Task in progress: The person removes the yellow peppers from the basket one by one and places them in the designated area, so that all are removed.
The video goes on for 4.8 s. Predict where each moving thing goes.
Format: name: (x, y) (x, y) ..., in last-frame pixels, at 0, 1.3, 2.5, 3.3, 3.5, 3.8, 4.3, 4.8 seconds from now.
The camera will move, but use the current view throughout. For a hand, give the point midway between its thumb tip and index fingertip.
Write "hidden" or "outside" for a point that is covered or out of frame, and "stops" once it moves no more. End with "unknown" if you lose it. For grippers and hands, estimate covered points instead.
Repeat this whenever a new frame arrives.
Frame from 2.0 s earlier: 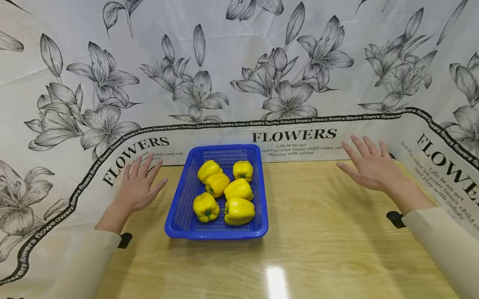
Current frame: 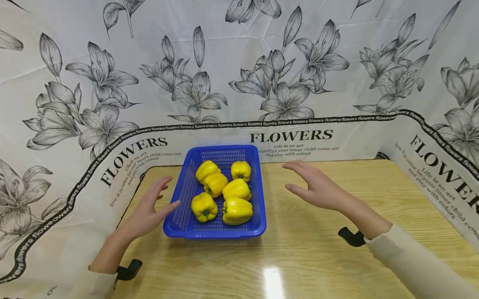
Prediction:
yellow bell pepper: (237, 211) (237, 211) (234, 211) (229, 208) (228, 206) (227, 201) (230, 198) (246, 185)
left hand: (184, 188) (192, 205) unknown
right hand: (291, 175) (247, 199) (239, 211) (236, 205) (236, 202) (237, 197) (241, 192) (257, 178)

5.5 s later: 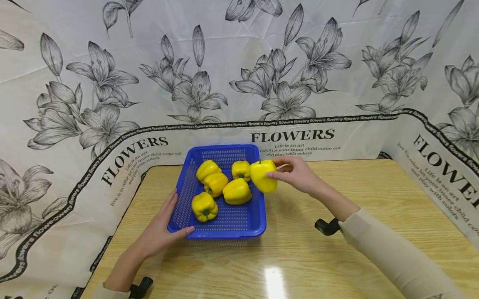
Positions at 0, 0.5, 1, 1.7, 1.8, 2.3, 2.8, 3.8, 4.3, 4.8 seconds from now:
yellow bell pepper: (264, 176) (274, 172) (278, 171) stops
right hand: (275, 169) (284, 165) (288, 163) (291, 163) (291, 162) (291, 162) (292, 163) (296, 164) (282, 169) (260, 180)

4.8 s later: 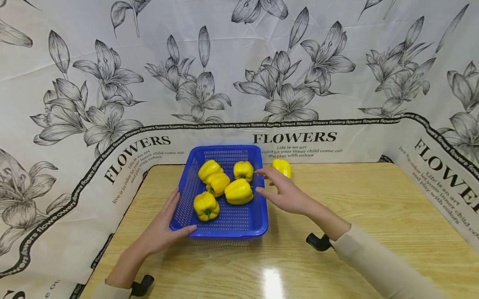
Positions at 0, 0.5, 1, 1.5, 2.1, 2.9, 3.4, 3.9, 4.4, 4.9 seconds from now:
yellow bell pepper: (207, 207) (207, 207) (207, 207) (207, 207) (205, 206) (206, 208) (206, 208) (207, 208) (211, 201) (227, 194)
right hand: (263, 180) (237, 201) (217, 207) (212, 207) (212, 210) (212, 210) (211, 210) (212, 204) (218, 193) (235, 184)

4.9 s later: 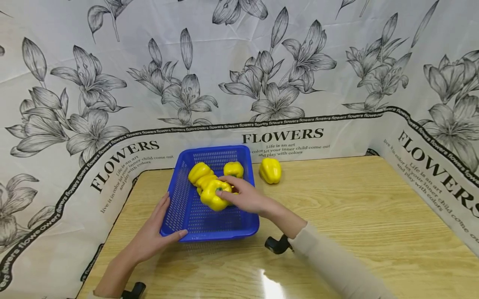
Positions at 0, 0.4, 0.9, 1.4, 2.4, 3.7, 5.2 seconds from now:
yellow bell pepper: (216, 195) (237, 185) (261, 175) (283, 173) (298, 174) (295, 169) (295, 170)
right hand: (224, 185) (244, 174) (268, 167) (289, 165) (307, 165) (303, 157) (309, 158)

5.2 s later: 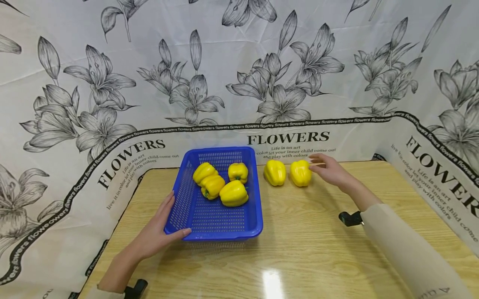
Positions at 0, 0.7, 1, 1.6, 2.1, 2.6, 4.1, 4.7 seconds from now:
yellow bell pepper: (234, 194) (234, 194) (234, 194) (234, 194) (234, 194) (234, 194) (233, 188) (243, 174)
right hand: (315, 161) (299, 166) (291, 170) (270, 178) (249, 183) (241, 186) (237, 182) (250, 167)

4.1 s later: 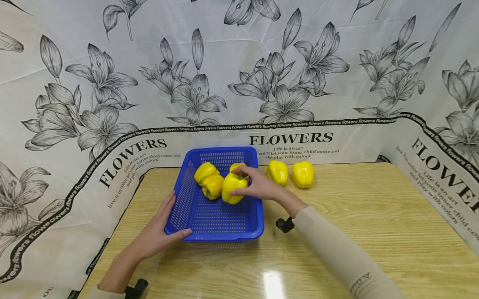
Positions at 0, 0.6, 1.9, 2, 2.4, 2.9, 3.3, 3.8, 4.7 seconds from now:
yellow bell pepper: (234, 189) (245, 175) (294, 165) (297, 166) (306, 166) (318, 165) (326, 166) (331, 172) (330, 170)
right hand: (239, 182) (252, 168) (300, 155) (304, 155) (313, 155) (324, 154) (333, 156) stops

